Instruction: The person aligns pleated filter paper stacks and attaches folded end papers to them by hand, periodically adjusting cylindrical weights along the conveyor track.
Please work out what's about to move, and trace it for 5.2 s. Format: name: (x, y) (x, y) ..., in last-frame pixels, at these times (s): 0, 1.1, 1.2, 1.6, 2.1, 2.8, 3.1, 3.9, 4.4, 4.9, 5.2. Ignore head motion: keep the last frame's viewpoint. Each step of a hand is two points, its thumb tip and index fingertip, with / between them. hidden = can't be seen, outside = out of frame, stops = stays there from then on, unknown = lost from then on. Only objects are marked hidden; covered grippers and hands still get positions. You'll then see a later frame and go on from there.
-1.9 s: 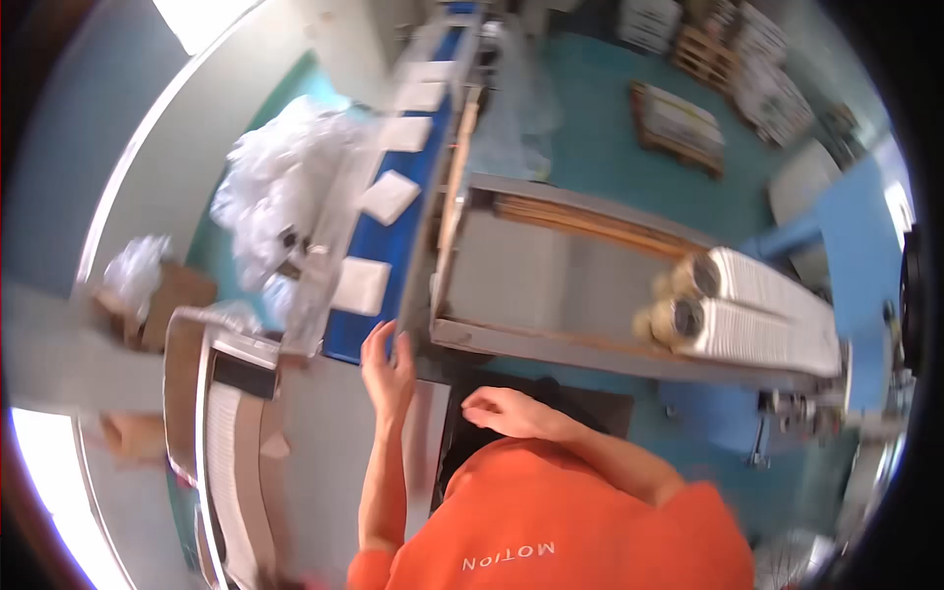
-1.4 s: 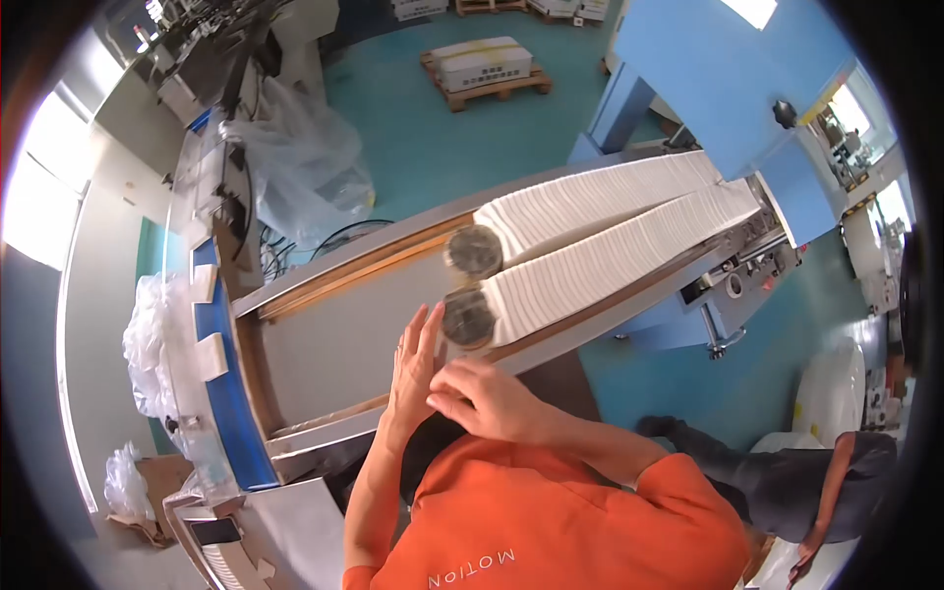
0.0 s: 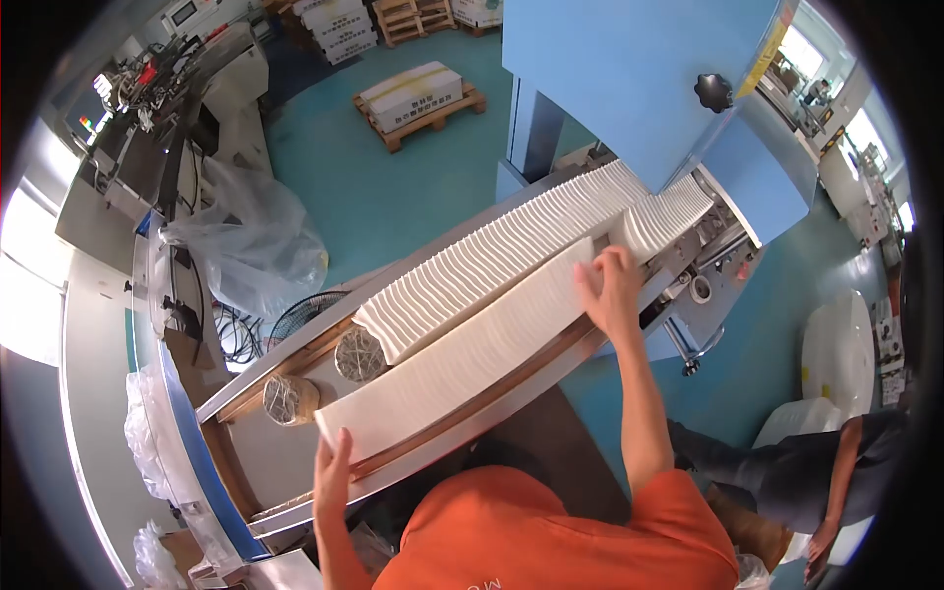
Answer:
long stack of folded white paper: (465, 358) outside outside outside outside outside outside outside outside outside outside
tape-wrapped cylindrical weight: (291, 400) (291, 400) (291, 400) (291, 400) (276, 423) (557, 299) (444, 415) hidden hidden hidden hidden
left hand: (339, 431)/(343, 422) outside outside outside outside outside outside outside outside outside outside
right hand: (580, 268)/(597, 267) (250, 588)/(225, 557) outside/(249, 587) outside (264, 431)/(244, 405) (567, 288)/(588, 252) (339, 526)/(347, 517) outside outside outside/(263, 580) (265, 577)/(271, 574)

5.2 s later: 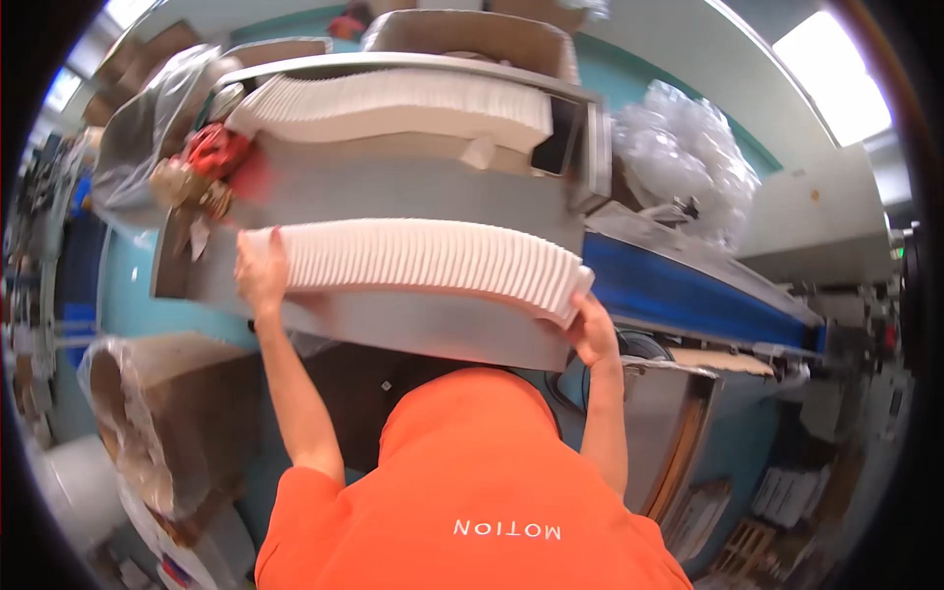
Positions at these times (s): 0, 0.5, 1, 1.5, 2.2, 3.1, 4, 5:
long stack of folded white paper: (420, 257) (439, 252) (440, 249) (441, 249) (451, 250) (455, 248) (450, 247) (437, 247)
folded white paper piece: hidden hidden hidden hidden (632, 228) (641, 223) (612, 222) (599, 202)
left hand: (276, 231)/(237, 233) (283, 228)/(246, 227) (288, 226)/(251, 225) (296, 222)/(258, 219) (309, 218)/(269, 213) stops
right hand: (575, 290)/(564, 281) (572, 300)/(564, 294) (578, 297)/(562, 292) (584, 295)/(575, 291) (604, 269)/(579, 270) (590, 255)/(585, 266) (599, 260)/(593, 272) (581, 228)/(579, 244)

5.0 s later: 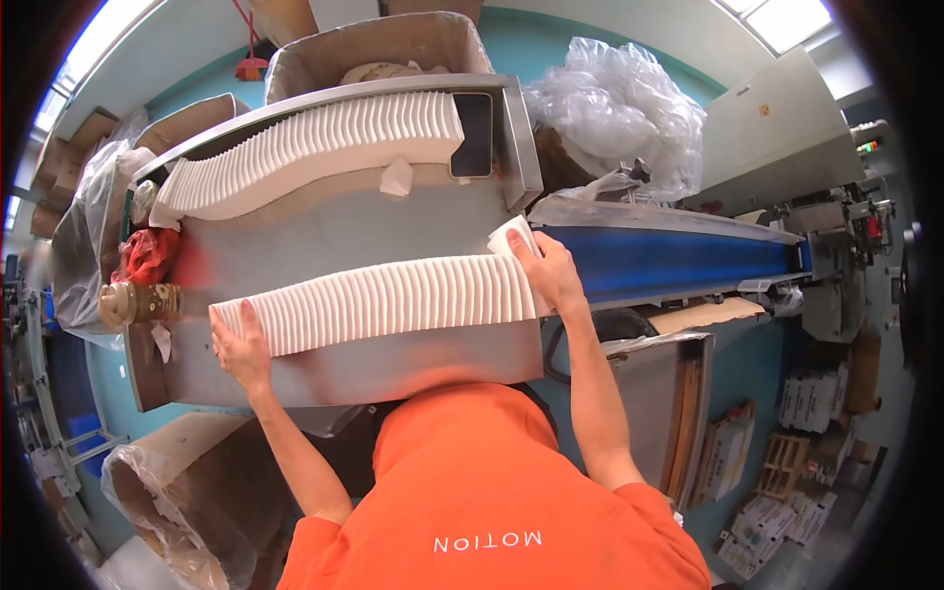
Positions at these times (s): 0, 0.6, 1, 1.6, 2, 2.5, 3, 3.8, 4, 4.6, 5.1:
long stack of folded white paper: (376, 298) (396, 294) (394, 292) stops
folded white paper piece: (515, 239) (725, 247) (725, 247) (725, 247) (725, 247) (725, 247) (725, 247) hidden hidden hidden hidden
right hand: (519, 235)/(523, 250) (576, 271)/(556, 272) (538, 283)/(517, 279) (538, 293)/(519, 291) (524, 283)/(516, 286) (529, 304)/(522, 297) (544, 293)/(534, 289) (533, 284)/(518, 294) (528, 281)/(519, 286) (527, 285)/(517, 281) (530, 293)/(517, 293)

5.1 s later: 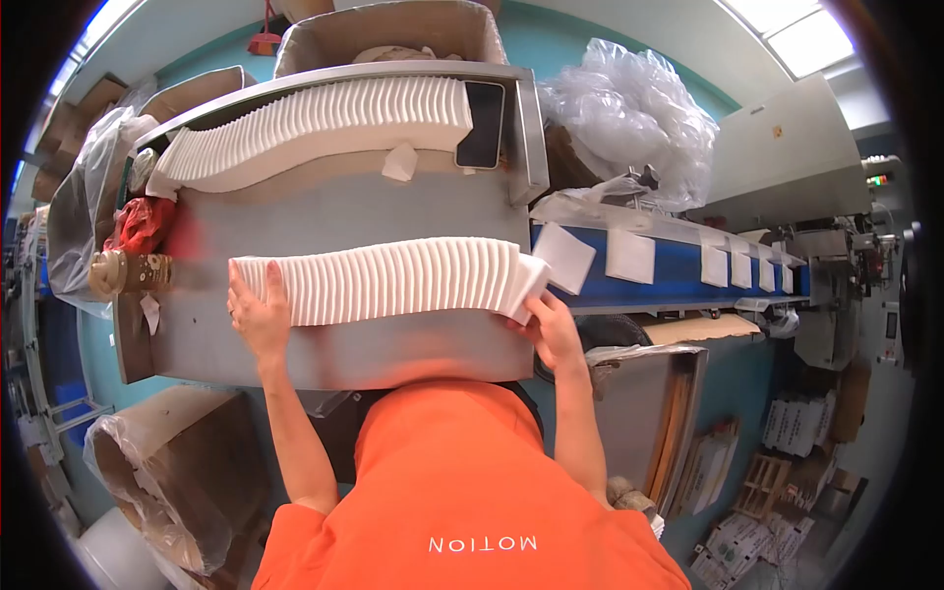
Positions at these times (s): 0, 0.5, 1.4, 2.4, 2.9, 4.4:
long stack of folded white paper: (381, 280) (379, 281) (386, 279) (397, 279) (401, 279) (411, 281)
left hand: (271, 265)/(230, 261) (276, 264)/(235, 261) (288, 262)/(243, 259) (309, 266)/(260, 252) (313, 264)/(263, 250) (330, 261)/(281, 244)
right hand: (526, 292)/(514, 290) (529, 285)/(519, 285) (515, 280)/(504, 278) (518, 270)/(512, 272) (519, 271)/(512, 274) (527, 293)/(510, 292)

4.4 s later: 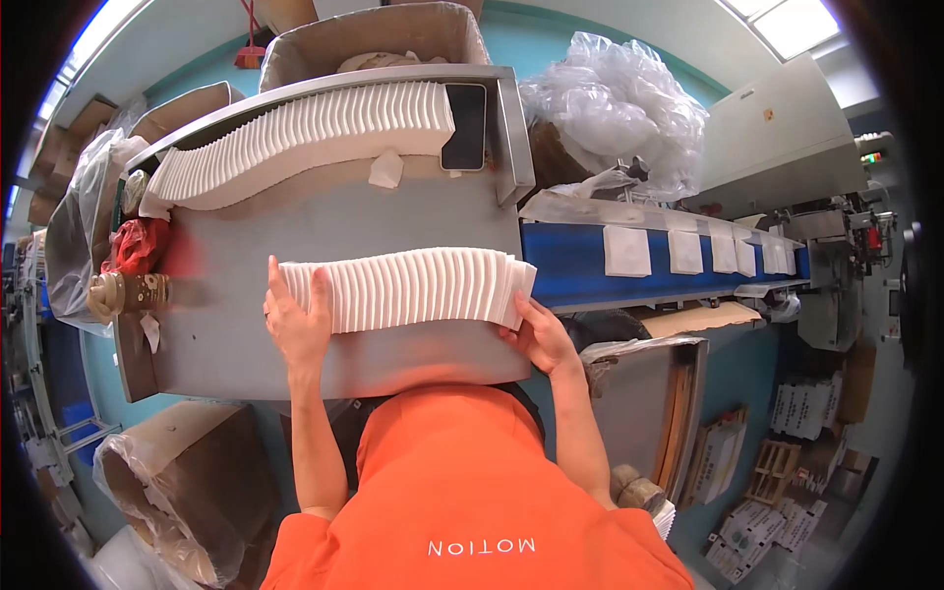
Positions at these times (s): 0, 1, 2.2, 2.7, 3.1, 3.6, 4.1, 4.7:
left hand: (320, 273)/(272, 259) (340, 280)/(282, 256) (356, 281)/(297, 253) (355, 280)/(295, 254) (357, 279)/(299, 253) (364, 280)/(306, 251) (370, 283)/(311, 254) (375, 282)/(316, 252)
right hand: (519, 294)/(502, 293) (516, 268)/(503, 273) (496, 267)/(497, 270) (545, 271)/(535, 273) (512, 274)/(491, 278) (500, 266)/(486, 271) (491, 268)/(488, 277) (485, 265)/(481, 263)

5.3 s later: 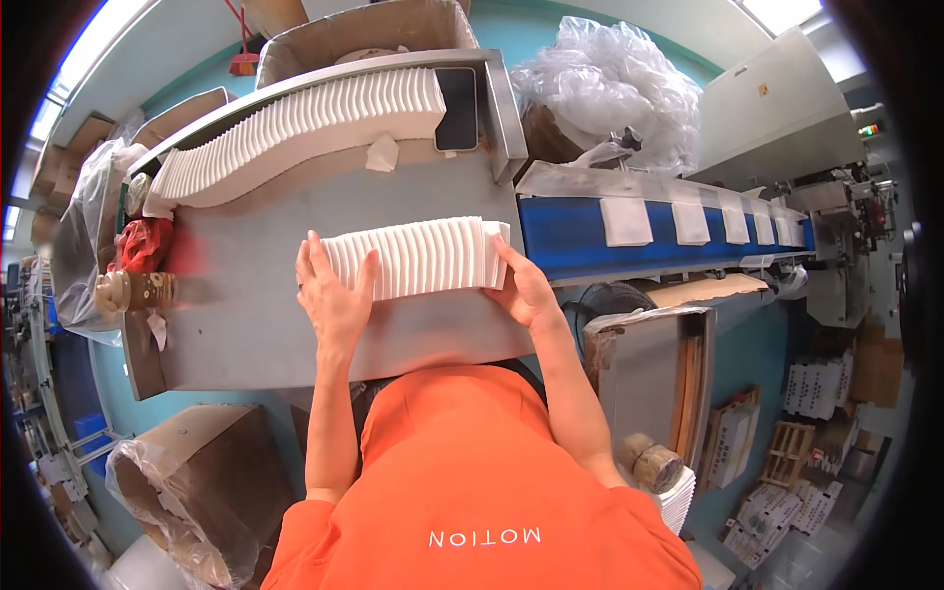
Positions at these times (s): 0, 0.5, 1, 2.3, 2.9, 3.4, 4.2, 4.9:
long stack of folded white paper: (407, 258) (418, 256) (414, 264) (440, 262) (446, 263) (435, 259) (424, 251) (451, 252)
left hand: (372, 255)/(310, 233) (411, 256)/(348, 220) (404, 272)/(348, 234) (424, 281)/(381, 233) (432, 282)/(389, 234) (415, 272)/(350, 231) (414, 274)/(346, 240) (452, 285)/(416, 237)
right hand: (498, 237)/(478, 245) (544, 230)/(522, 240) (498, 266)/(484, 266) (528, 262)/(518, 262) (526, 269)/(516, 264) (508, 260)/(488, 266) (501, 272)/(494, 268) (507, 247)/(498, 245)

